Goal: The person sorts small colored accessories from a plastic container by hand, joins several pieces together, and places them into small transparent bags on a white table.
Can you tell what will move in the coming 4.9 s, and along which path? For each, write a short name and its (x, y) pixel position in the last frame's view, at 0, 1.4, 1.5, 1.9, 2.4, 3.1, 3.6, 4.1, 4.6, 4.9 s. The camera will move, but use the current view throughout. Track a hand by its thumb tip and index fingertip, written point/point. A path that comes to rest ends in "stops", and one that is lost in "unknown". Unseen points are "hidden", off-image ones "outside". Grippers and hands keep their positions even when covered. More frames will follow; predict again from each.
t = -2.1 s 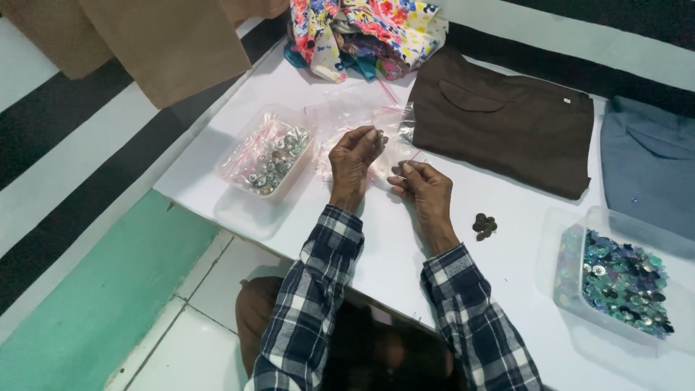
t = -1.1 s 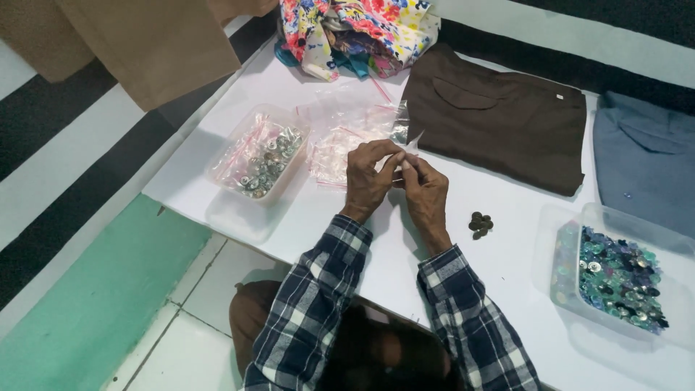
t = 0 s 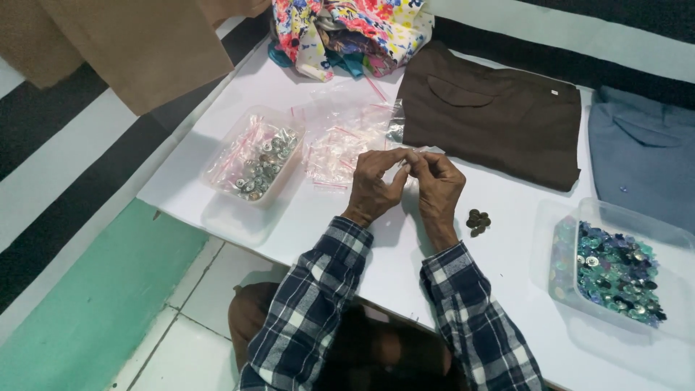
small clear zip bag: (419, 153) (415, 151) (413, 157) (418, 175) (426, 190) (438, 212) (458, 225) (457, 239) (463, 238) (466, 234)
left hand: (408, 168)/(412, 153) (395, 173)/(396, 165) (388, 176)/(392, 174) (405, 192)/(405, 184) (421, 195)/(421, 193) (422, 201)/(425, 192) (444, 241)/(456, 234) (446, 249)/(448, 247) (447, 240)/(457, 233) (453, 232)/(463, 227)
right hand: (409, 153)/(413, 155) (404, 167)/(400, 165) (402, 173)/(399, 172) (417, 192)/(418, 183) (433, 202)/(426, 197) (456, 228)/(441, 220) (469, 238)/(454, 228) (474, 254)/(465, 246) (481, 248)/(468, 228) (494, 248)/(485, 211)

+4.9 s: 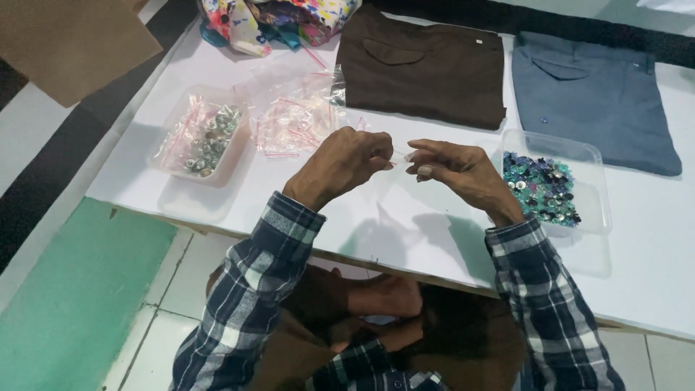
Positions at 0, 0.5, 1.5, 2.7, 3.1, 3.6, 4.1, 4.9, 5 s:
left hand: (384, 164)/(392, 159) (396, 165)/(402, 152) (405, 165)/(410, 150) (392, 164)/(399, 145) (395, 163)/(398, 150) (402, 163)/(407, 144) (390, 164)/(391, 151) (403, 168)/(406, 153) (402, 167)/(405, 151)
right hand: (422, 174)/(409, 142) (438, 177)/(423, 159) (427, 160)/(415, 146) (439, 172)/(428, 165) (440, 167)/(432, 161) (421, 152)/(414, 138) (424, 180)/(416, 168) (418, 155)/(417, 140) (413, 155)/(412, 140)

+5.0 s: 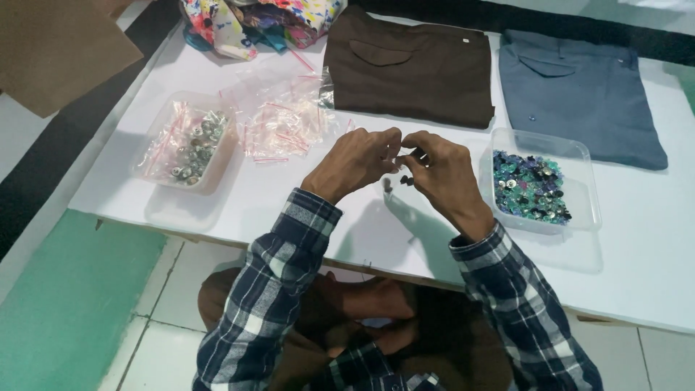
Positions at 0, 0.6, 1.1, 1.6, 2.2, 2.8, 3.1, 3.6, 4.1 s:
small clear zip bag: (389, 178) (379, 172) (385, 176) (387, 177) (391, 176) (381, 180) (359, 176) (299, 188) (190, 133)
bunch of dark buttons: (406, 180) (402, 180) (384, 183) (387, 182) (394, 187) (379, 189) (355, 185) (301, 193) (192, 139)
left hand: (392, 169)/(395, 154) (374, 167)/(381, 149) (383, 169)/(389, 152) (388, 172)/(387, 155) (385, 171)/(392, 153) (381, 171)/(385, 169) (357, 163)/(362, 165) (272, 163)/(273, 158) (173, 98)/(165, 101)
right hand: (403, 158)/(402, 143) (409, 187)/(400, 177) (408, 154)/(399, 144) (401, 157)/(399, 142) (398, 159)/(398, 145) (391, 165)/(393, 161) (364, 175)/(362, 160) (305, 187)/(303, 171) (202, 115)/(214, 86)

